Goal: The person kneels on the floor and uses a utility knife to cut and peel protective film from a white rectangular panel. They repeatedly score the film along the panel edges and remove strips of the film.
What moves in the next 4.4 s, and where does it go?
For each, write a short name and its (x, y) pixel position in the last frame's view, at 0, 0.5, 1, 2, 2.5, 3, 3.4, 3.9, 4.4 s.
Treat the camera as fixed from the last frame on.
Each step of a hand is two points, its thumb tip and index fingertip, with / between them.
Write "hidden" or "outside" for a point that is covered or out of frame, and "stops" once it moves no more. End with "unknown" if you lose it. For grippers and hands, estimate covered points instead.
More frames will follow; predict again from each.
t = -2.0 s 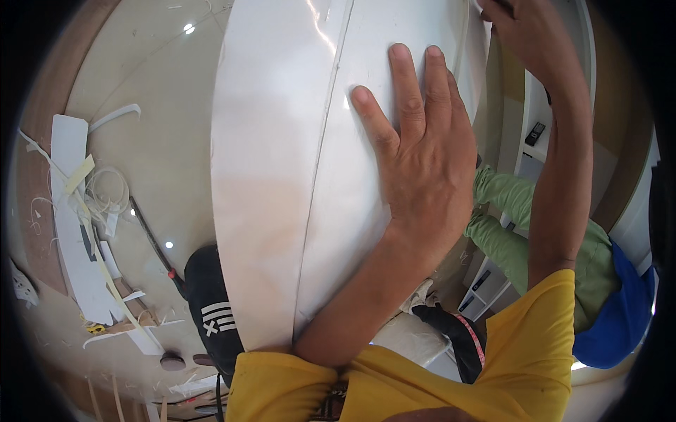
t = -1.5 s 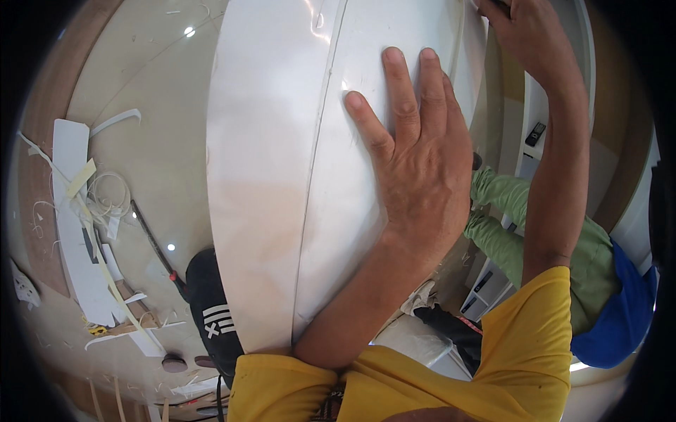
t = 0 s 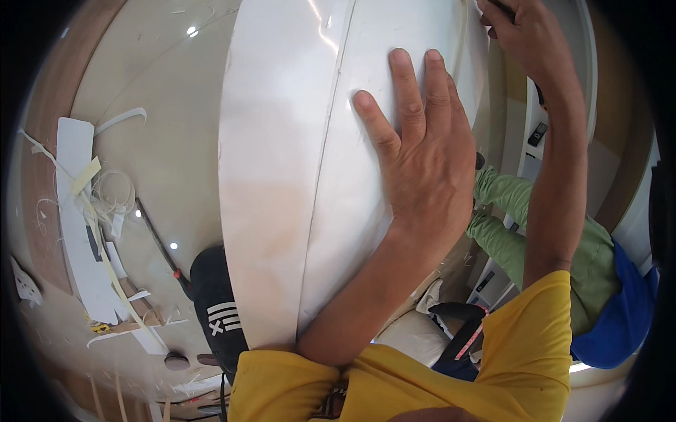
white rectangular panel: (346, 137) (341, 136) (350, 143) (320, 183) (340, 242) (362, 218) (367, 203) (397, 166) (381, 193)
black and orange utility knife: (509, 14) (495, 4) (528, 52) (368, 335) (344, 330) (362, 300) (334, 306) (385, 286) (374, 315)
left hand: (446, 138)/(441, 87) (444, 133)/(435, 89) (445, 133)/(442, 86) (308, 343)/(307, 312) (219, 327)/(184, 296) (324, 269)/(310, 247) (340, 274)/(329, 259) (213, 334)/(211, 322) (237, 362)/(230, 352)
right hand: (487, 7)/(486, 4) (481, 2)/(484, 3) (486, 3)/(487, 9) (348, 327)/(352, 307) (339, 321)/(335, 311) (387, 284)/(384, 276) (366, 289)/(358, 286) (418, 269)/(407, 267) (398, 296)/(392, 295)

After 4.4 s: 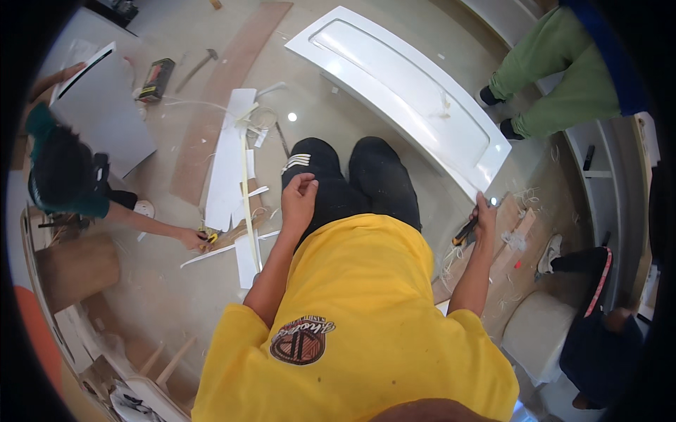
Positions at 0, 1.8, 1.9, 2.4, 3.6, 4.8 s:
white rectangular panel: (407, 93) (371, 68) (374, 67) (372, 67) (373, 74) (374, 75)
black and orange utility knife: (467, 228) (365, 22) (363, 25) (357, 26) (387, 39) (366, 20)
left hand: (315, 183)/(312, 178) (361, 66)/(352, 55) (362, 68)/(354, 56) (360, 63)/(353, 53) (351, 38)/(349, 35) (353, 42)/(351, 38)
right hand: (478, 192)/(476, 199) (356, 24)/(356, 24) (354, 25)/(356, 25) (355, 23)/(359, 25) (362, 24)/(364, 23) (355, 24)/(354, 22)

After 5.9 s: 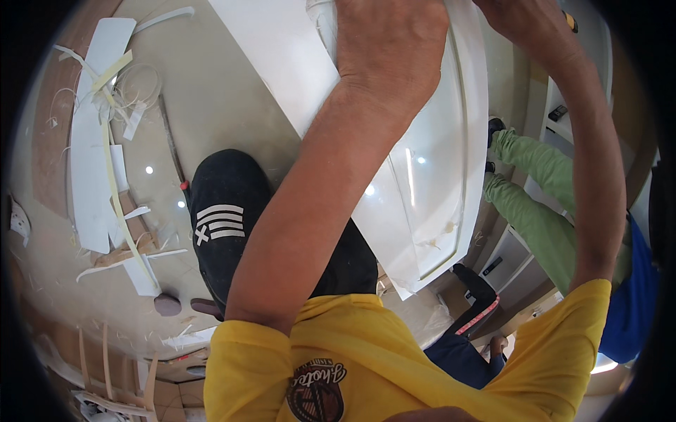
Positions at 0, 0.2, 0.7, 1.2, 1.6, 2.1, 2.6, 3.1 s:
black and orange utility knife: (566, 19) (500, 4) (491, 5) (484, 1) (471, 5) outside (470, 7) (485, 36)
left hand: (421, 13)/(422, 11) (422, 12)/(423, 6) (426, 10)/(428, 1) (427, 10)/outside (428, 11)/(427, 0) (434, 8)/outside (428, 11)/outside (430, 11)/outside
right hand: outside outside outside outside outside/(468, 6) outside/(469, 5) (466, 4)/(474, 14) (469, 24)/(472, 36)

